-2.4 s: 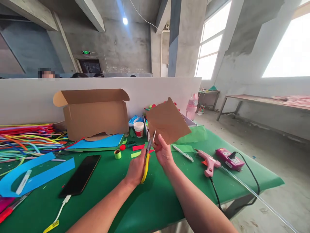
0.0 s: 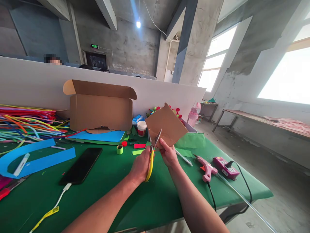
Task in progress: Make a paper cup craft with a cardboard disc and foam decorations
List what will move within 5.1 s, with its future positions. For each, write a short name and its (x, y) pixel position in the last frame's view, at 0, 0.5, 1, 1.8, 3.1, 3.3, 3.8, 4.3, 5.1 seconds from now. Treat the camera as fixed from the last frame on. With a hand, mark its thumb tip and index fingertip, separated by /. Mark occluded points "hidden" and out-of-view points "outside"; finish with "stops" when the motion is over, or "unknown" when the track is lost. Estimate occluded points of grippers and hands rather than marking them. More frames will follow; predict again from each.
brown cardboard sheet: (166, 126) (165, 126) (165, 126) (166, 127) (166, 128) (166, 129) (163, 128) (160, 128) (160, 129)

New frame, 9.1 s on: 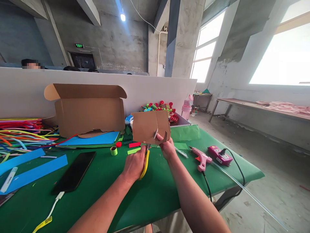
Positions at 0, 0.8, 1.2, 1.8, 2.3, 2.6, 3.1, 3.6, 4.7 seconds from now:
brown cardboard sheet: (151, 127) (151, 128) (152, 127) (148, 130) (150, 130) (149, 130) (149, 130) (150, 130) (144, 131)

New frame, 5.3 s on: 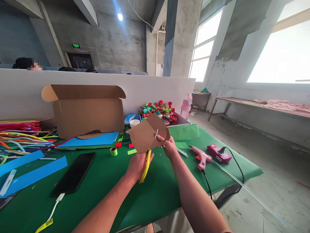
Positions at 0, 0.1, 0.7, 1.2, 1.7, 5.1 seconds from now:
yellow-handled scissors: (149, 157) (148, 156) (146, 157) (146, 157) (144, 160) (136, 173)
brown cardboard sheet: (148, 133) (148, 133) (146, 133) (148, 134) (148, 135) (140, 151)
left hand: (152, 154)/(151, 157) (151, 153)/(150, 157) (145, 153)/(143, 155) (145, 154)/(143, 158) (141, 156)/(141, 160) (137, 145)/(142, 141)
right hand: (156, 136)/(159, 141) (156, 136)/(158, 140) (157, 134)/(156, 134) (160, 135)/(159, 135) (161, 135)/(160, 135) (149, 145)/(148, 143)

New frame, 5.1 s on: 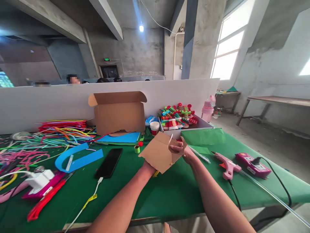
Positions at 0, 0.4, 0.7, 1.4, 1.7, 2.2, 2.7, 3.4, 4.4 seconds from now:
yellow-handled scissors: (156, 173) (156, 170) (156, 167) (146, 145) (147, 145) (143, 141) (146, 144) (154, 144) (137, 140)
brown cardboard sheet: (160, 152) (160, 153) (159, 154) (196, 140) (207, 134) (208, 141) (208, 141) (177, 108) (144, 129)
small rounded cardboard piece: (175, 146) (191, 149) (178, 156) (211, 150) (220, 138) (161, 139) (226, 127) (194, 104) (149, 123)
right hand: (170, 147)/(168, 146) (186, 146)/(185, 145) (171, 152)/(170, 152) (205, 144)/(209, 146) (217, 134)/(219, 135) (161, 139)/(161, 137) (217, 128)/(220, 127) (190, 106)/(192, 104) (148, 124)/(148, 122)

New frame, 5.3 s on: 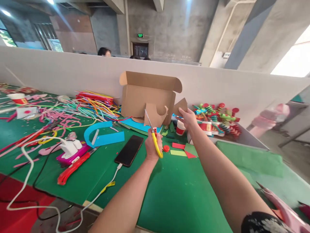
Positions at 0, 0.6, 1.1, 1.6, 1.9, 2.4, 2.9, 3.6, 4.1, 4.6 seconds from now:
yellow-handled scissors: (154, 134) (172, 145) (169, 143) (176, 148) (180, 151) (186, 157) stops
small rounded cardboard piece: (180, 107) (189, 152) (183, 148) (203, 150) (207, 150) (212, 150) (210, 150) (210, 150) (211, 151) (207, 152)
left hand: (158, 132)/(157, 130) (184, 146)/(178, 141) (183, 149)/(175, 140) (180, 151)/(180, 145) (181, 154)/(181, 150) (184, 159)/(185, 155) (184, 159)/(186, 154) (182, 159)/(184, 156) (181, 161)/(184, 158) (183, 159)/(183, 156)
right hand: (178, 108)/(179, 108) (189, 153)/(188, 148) (194, 150)/(191, 146) (201, 149)/(202, 145) (206, 148)/(207, 145) (206, 150)/(207, 145) (204, 150)/(205, 145) (204, 150)/(205, 145) (208, 151)/(207, 146) (203, 152)/(202, 148)

